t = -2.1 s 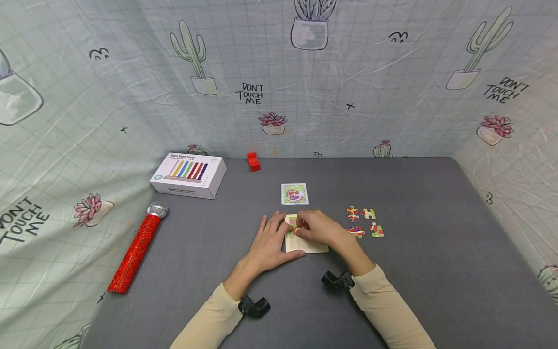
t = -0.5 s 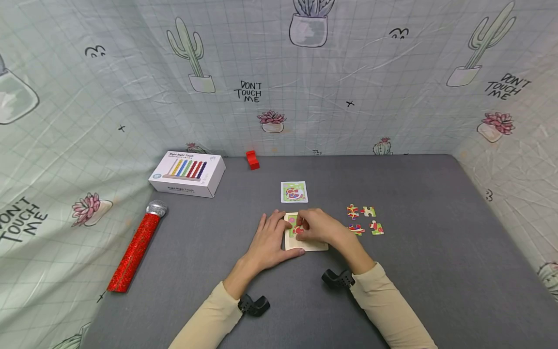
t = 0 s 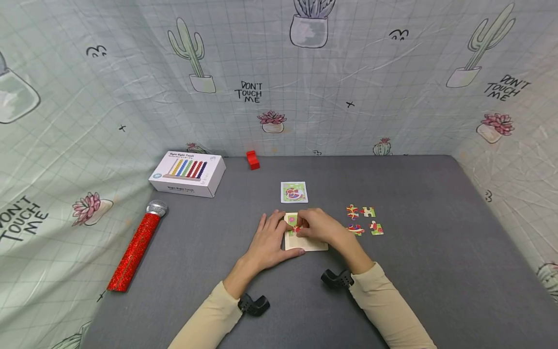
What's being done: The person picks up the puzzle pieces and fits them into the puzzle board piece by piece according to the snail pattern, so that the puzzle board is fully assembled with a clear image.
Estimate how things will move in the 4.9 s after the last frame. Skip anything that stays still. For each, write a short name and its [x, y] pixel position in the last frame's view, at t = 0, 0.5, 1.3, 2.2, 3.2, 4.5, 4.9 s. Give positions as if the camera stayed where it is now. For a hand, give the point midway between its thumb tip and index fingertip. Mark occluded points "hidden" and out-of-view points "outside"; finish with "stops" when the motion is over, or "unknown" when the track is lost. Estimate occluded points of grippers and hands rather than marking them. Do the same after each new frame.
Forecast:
red and yellow multi-tab puzzle piece: [352, 211] [352, 211] [352, 211] [352, 211] [352, 212] [329, 214] [318, 219]
right hand: [296, 232] [295, 231] [333, 212] [354, 212] [354, 214] [331, 213] [320, 217]

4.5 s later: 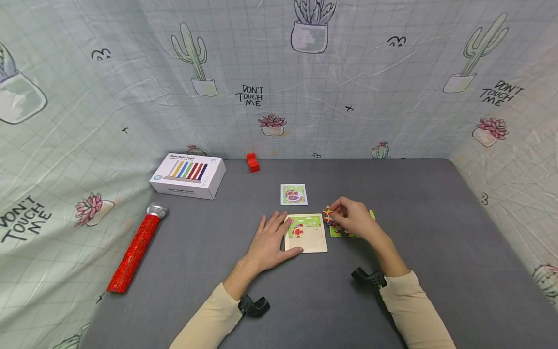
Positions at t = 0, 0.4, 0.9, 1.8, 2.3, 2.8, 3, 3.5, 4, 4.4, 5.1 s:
red and yellow multi-tab puzzle piece: [329, 215] [317, 220] [311, 224] [308, 229] stops
right hand: [330, 215] [320, 218] [313, 222] [309, 226] [306, 228] [304, 231] [303, 234] [302, 234] [303, 232] [309, 225] [332, 212]

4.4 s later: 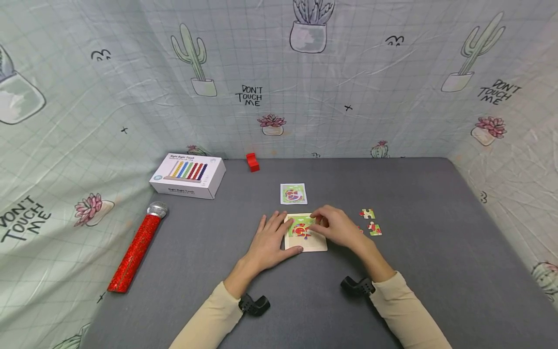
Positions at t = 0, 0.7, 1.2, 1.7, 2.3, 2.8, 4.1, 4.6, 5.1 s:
green, cream and red puzzle piece: [368, 213] [368, 213] [368, 213] [368, 213] [368, 213] [367, 212] [354, 208] [353, 209] [340, 210]
right hand: [309, 224] [332, 211] [347, 208] [357, 210] [362, 213] [364, 213] [354, 208] [353, 209] [340, 212]

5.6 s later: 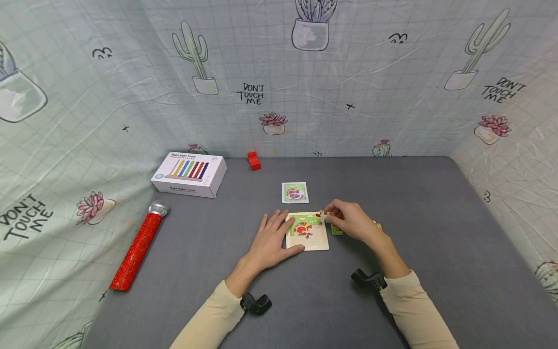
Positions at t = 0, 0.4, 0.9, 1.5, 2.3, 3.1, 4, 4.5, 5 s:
green, cream and red puzzle piece: [323, 215] [315, 224] [316, 228] stops
right hand: [324, 217] [316, 224] [316, 227] [315, 231] [314, 233] [315, 228] [326, 222] stops

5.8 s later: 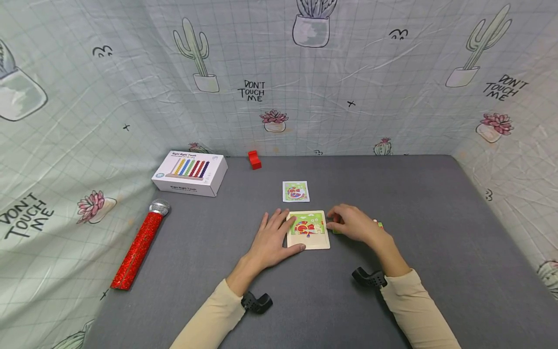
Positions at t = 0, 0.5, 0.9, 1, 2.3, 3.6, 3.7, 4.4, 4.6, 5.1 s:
mostly green corner puzzle piece: [337, 229] [336, 227] [337, 226] [336, 225] [337, 227] [307, 230] [304, 232] [298, 240] stops
right hand: [327, 223] [327, 223] [329, 225] [330, 226] [334, 227] [305, 227] [303, 228] [294, 236] stops

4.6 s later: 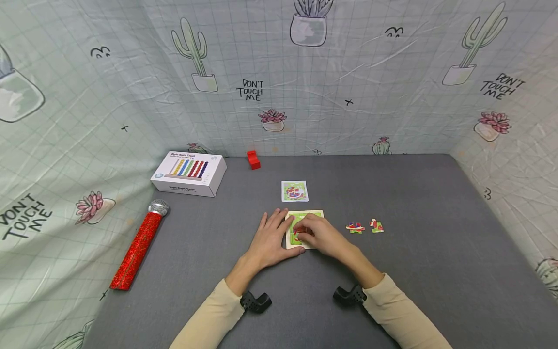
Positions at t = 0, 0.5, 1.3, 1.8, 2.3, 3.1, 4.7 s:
right hand: [294, 234] [294, 237] [295, 237] [295, 236] [307, 230] [333, 221] [353, 227]

